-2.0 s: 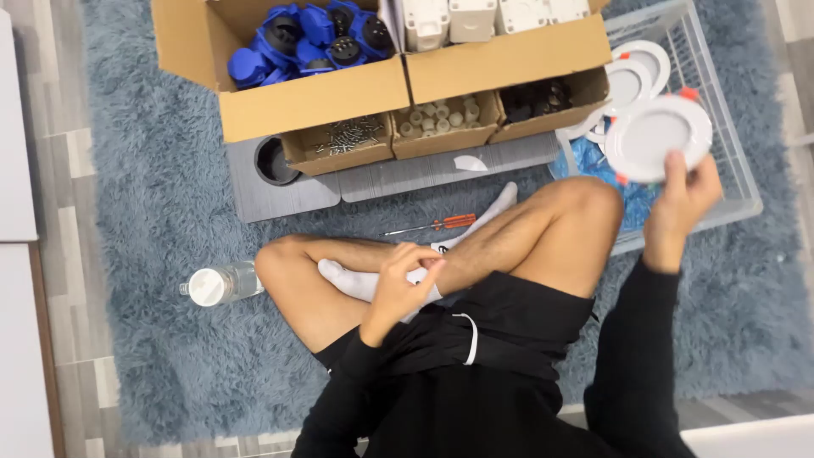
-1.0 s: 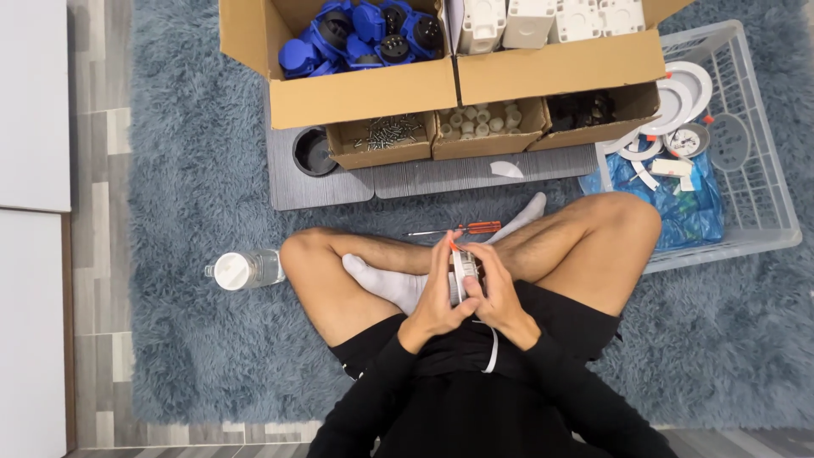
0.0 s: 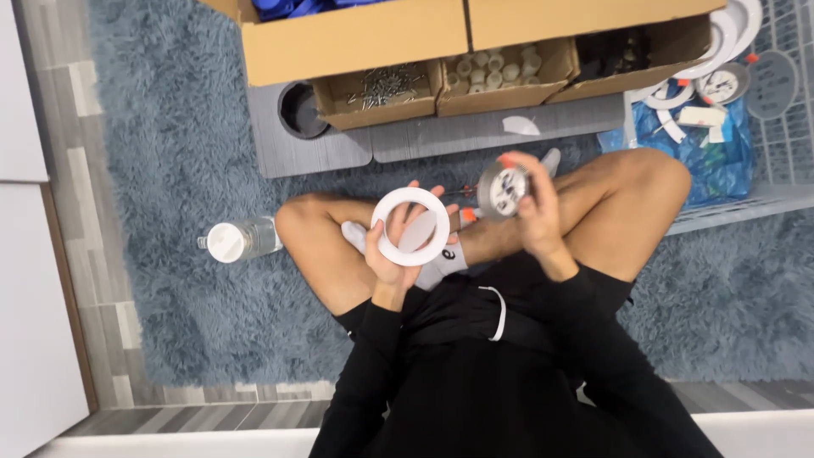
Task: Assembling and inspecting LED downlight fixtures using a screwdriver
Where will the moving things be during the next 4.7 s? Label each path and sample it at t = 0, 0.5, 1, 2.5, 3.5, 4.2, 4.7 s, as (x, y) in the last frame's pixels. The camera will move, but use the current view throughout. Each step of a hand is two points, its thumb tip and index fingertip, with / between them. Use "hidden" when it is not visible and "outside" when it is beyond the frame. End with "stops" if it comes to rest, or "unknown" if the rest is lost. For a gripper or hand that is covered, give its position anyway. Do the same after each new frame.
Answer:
white downlight trim ring: (410, 226) (399, 229) (427, 224) (436, 226) (450, 211) (461, 220) (463, 230)
grey LED housing with orange clips: (505, 191) (462, 141) stops
frosted white diffuser disc: (417, 232) (402, 233) (428, 225) (491, 69) stops
left hand: (376, 223)/(415, 183) (376, 228)/(401, 187) (407, 218)/(413, 191) (418, 234)/(423, 207) (429, 236)/(418, 198) (431, 237)/(426, 225) (433, 239)/(432, 234)
right hand: (525, 204)/(508, 157) (461, 173)/(486, 137) (462, 216)/(474, 185) (486, 181)/(484, 170) (491, 233)/(500, 175) (492, 223)/(498, 207) (486, 232)/(493, 224)

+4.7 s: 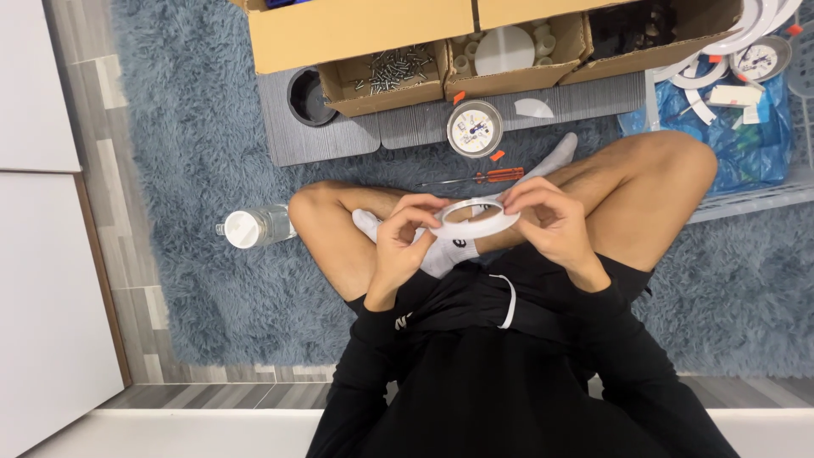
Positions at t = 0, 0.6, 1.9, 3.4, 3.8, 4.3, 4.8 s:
white downlight trim ring: (473, 218) (405, 126) outside hidden hidden hidden hidden
orange-handled screwdriver: (485, 177) (482, 174) (503, 183) (561, 109) (527, 116) (522, 110) (534, 105)
left hand: (443, 226)/(442, 222) (377, 146)/(364, 115) (428, 124)/(410, 90) (503, 149)/(456, 98) (503, 149)/(457, 100) (496, 144)/(459, 100) (493, 145)/(460, 100)
right hand: (497, 219)/(505, 211) (491, 184)/(498, 173) (512, 194)/(510, 177) (604, 105)/(646, 60) (536, 129)/(563, 85) (533, 109)/(568, 55) (562, 96)/(606, 55)

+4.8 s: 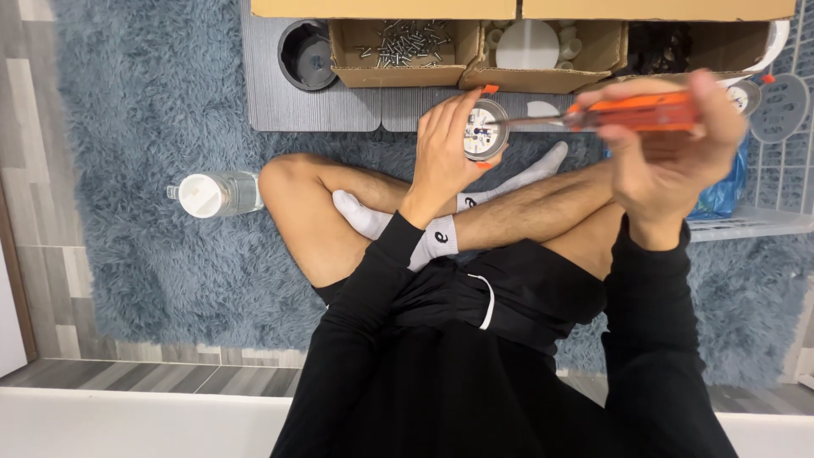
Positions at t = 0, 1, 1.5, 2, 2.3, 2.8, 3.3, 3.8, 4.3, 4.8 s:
grey LED housing with orange clips: (482, 129) (482, 129) (483, 129) (482, 130) (483, 130) (484, 130) (482, 129) (484, 129) (460, 189) (439, 202)
orange-handled screwdriver: (585, 118) (557, 110) (567, 117) (547, 117) (537, 115) (558, 132) (543, 134) (563, 116) (654, 208) (618, 234)
left hand: (502, 146)/(479, 93) (502, 143)/(477, 93) (500, 145)/(479, 92) (497, 146)/(479, 93) (496, 145)/(479, 93) (496, 147)/(479, 93) (497, 144)/(479, 92) (498, 147)/(480, 92) (487, 210)/(444, 139) (416, 183)/(463, 177)
right hand: (613, 113)/(695, 82) (570, 111)/(629, 75) (586, 120)/(648, 89) (571, 126)/(619, 86) (549, 121)/(598, 80) (582, 137)/(642, 115) (561, 140)/(606, 108) (585, 122)/(643, 92) (694, 210)/(774, 202) (668, 246)/(743, 240)

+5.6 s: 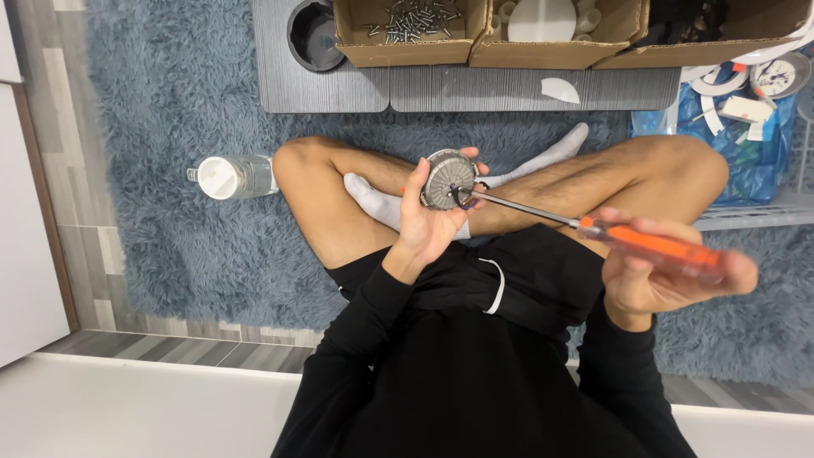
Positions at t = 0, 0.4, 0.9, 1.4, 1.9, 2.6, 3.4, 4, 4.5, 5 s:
grey LED housing with orange clips: (449, 179) (443, 168) (425, 158) (430, 161) (431, 160) (421, 165) (475, 208) (491, 195) (501, 189) (503, 179)
orange-handled screwdriver: (598, 229) (592, 233) (611, 248) (592, 239) (592, 241) (583, 235) (534, 229) (557, 218) (573, 204) (579, 198)
left hand: (424, 157)/(476, 153) (429, 154)/(465, 139) (407, 145)/(448, 125) (411, 149)/(455, 127) (416, 152)/(455, 127) (410, 160)/(439, 130) (457, 196)/(493, 181) (473, 202)/(470, 157) (474, 215)/(461, 174) (470, 198)/(446, 178)
right hand: (639, 259)/(726, 264) (618, 264)/(708, 269) (652, 299)/(743, 297) (625, 274)/(714, 287) (617, 276)/(710, 292) (612, 277)/(691, 256) (490, 237)/(509, 174) (509, 222)/(525, 191) (528, 201)/(550, 180) (533, 186)/(563, 177)

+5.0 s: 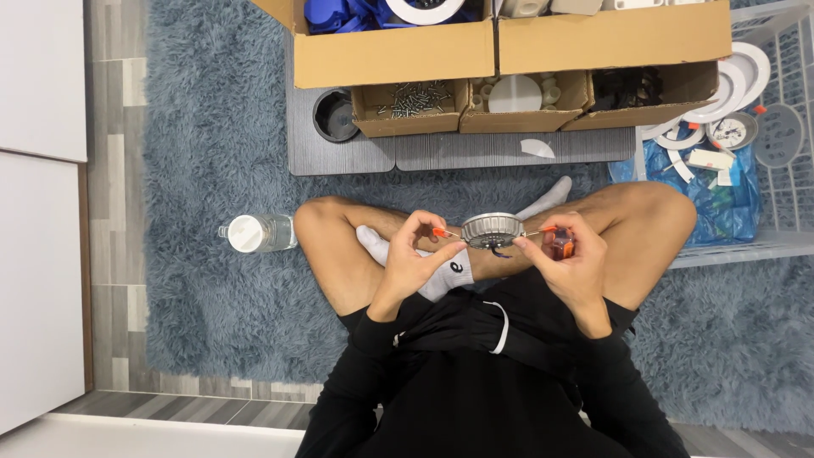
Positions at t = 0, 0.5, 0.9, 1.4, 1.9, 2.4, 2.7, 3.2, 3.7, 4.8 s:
grey LED housing with orange clips: (492, 230) (487, 244) (485, 254) (480, 239) (476, 241) (473, 241) (471, 245) (421, 171) hidden outside
orange-handled screwdriver: (560, 244) (551, 255) (546, 266) (541, 276) (530, 271) (527, 273) (524, 269) (533, 290) (528, 310) (510, 311)
white downlight trim ring with diffuser: (717, 92) (717, 92) (717, 92) (717, 92) (717, 92) (717, 92) (717, 92) (717, 92) (717, 92) (640, 114)
left hand: (464, 247)/(443, 231) (460, 254)/(451, 217) (463, 265)/(455, 216) (452, 244)/(446, 240) (448, 242)/(443, 232) (426, 224)/(438, 216) (469, 278)/(461, 230) (442, 200)/(407, 138) unknown
right hand: (519, 236)/(544, 227) (512, 253)/(530, 233) (508, 265)/(519, 239) (507, 258)/(504, 249) (497, 257)/(501, 225) (518, 250)/(501, 229) (504, 247)/(495, 229) (513, 255)/(488, 247) (500, 313)/(499, 297) (652, 115)/(666, 114)

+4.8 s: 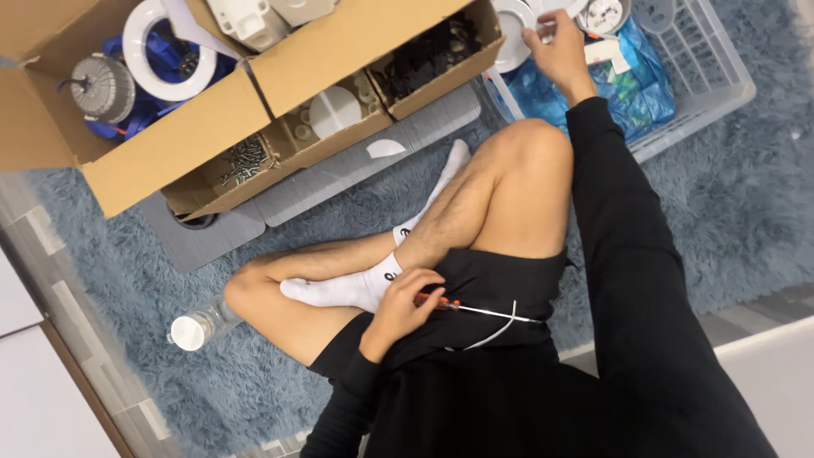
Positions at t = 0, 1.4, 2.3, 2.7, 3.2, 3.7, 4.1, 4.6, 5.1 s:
white downlight trim ring with diffuser: (511, 34) (369, 283) (374, 282) (378, 279) (364, 283) (359, 277) (341, 265) (352, 261) (356, 259)
grey LED housing with orange clips: hidden (390, 266) (400, 269) (403, 266) (391, 269) (392, 265) (402, 249) (454, 168) (467, 108)
left hand: (442, 287)/(443, 280) (421, 303)/(355, 243) (416, 304)/(368, 242) (417, 301)/(372, 238) (405, 304)/(364, 240) (377, 299)/(358, 229) (325, 273)/(341, 222) (332, 267)/(340, 243) (338, 264)/(346, 248)
right hand: (525, 28)/(541, 19) (396, 280)/(390, 273) (396, 260)/(381, 241) (396, 254)/(387, 239) (392, 264)/(381, 244) (385, 281)/(383, 243) (411, 244)/(394, 210) (471, 151)/(457, 132) (482, 112)/(501, 85)

